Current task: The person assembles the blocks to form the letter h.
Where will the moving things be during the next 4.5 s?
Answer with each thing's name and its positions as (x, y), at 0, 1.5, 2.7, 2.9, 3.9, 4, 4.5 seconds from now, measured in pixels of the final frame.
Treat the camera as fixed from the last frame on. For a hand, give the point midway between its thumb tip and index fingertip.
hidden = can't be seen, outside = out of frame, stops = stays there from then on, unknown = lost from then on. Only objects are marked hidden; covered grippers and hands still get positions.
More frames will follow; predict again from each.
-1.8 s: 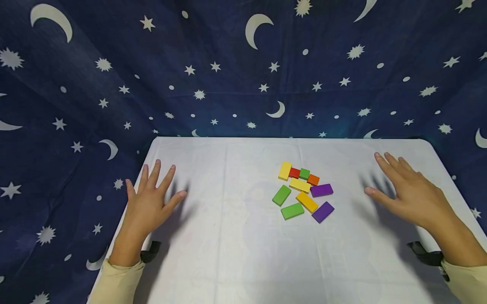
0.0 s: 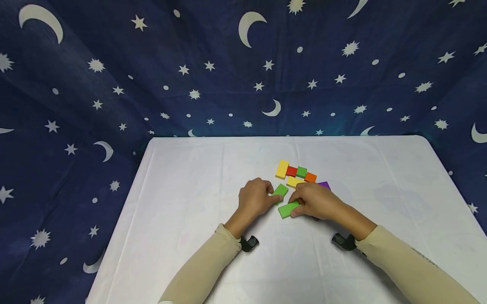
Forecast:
green rectangular block: (279, 193) (247, 214) stops
green rectangular block: (289, 209) (254, 193) (250, 192) stops
left hand: (278, 198) (249, 210) stops
right hand: (292, 213) (257, 191) (253, 192) (253, 192) (254, 192) (254, 192) (258, 188)

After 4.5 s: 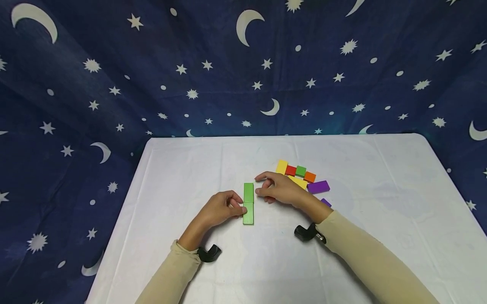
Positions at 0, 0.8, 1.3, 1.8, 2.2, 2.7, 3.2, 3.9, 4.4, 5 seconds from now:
light yellow rectangular block: (299, 182) (295, 183) (296, 183) (294, 184) (294, 184) (278, 177) (259, 171) (250, 170) stops
right hand: (257, 187) (302, 185) (300, 186) (299, 186) (297, 184) (281, 179) (261, 173) (251, 167) (250, 169) (252, 173)

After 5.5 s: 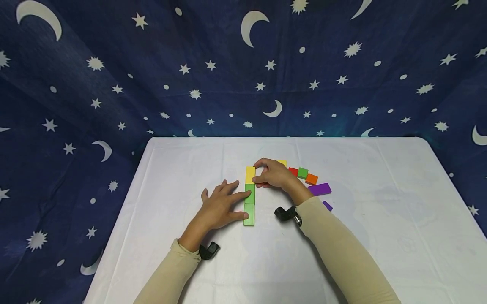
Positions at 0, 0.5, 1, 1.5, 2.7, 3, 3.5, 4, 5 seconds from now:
light yellow rectangular block: (284, 163) (284, 163) (284, 163) (284, 163) (282, 169) (282, 168) (279, 162) (265, 160) (256, 156)
right hand: (254, 175) (254, 175) (254, 174) (272, 159) (284, 166) (285, 167) (280, 157) (267, 155) (260, 152)

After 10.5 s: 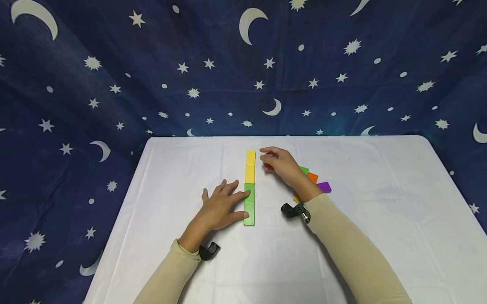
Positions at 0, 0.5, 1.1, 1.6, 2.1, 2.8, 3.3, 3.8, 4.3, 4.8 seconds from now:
golden yellow rectangular block: (296, 199) (296, 199) (296, 199) (296, 199) (304, 201) (307, 196) (300, 193) (293, 201) (289, 207) (288, 212)
right hand: (262, 154) (282, 160) (302, 189) (303, 199) (304, 200) (305, 194) (299, 190) (293, 198) (290, 204) (290, 208)

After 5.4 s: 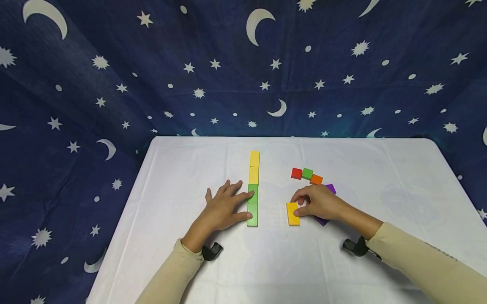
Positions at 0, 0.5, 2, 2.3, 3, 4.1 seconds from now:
right hand: (295, 211) (298, 212) (299, 212) (301, 210) (321, 206) (330, 215)

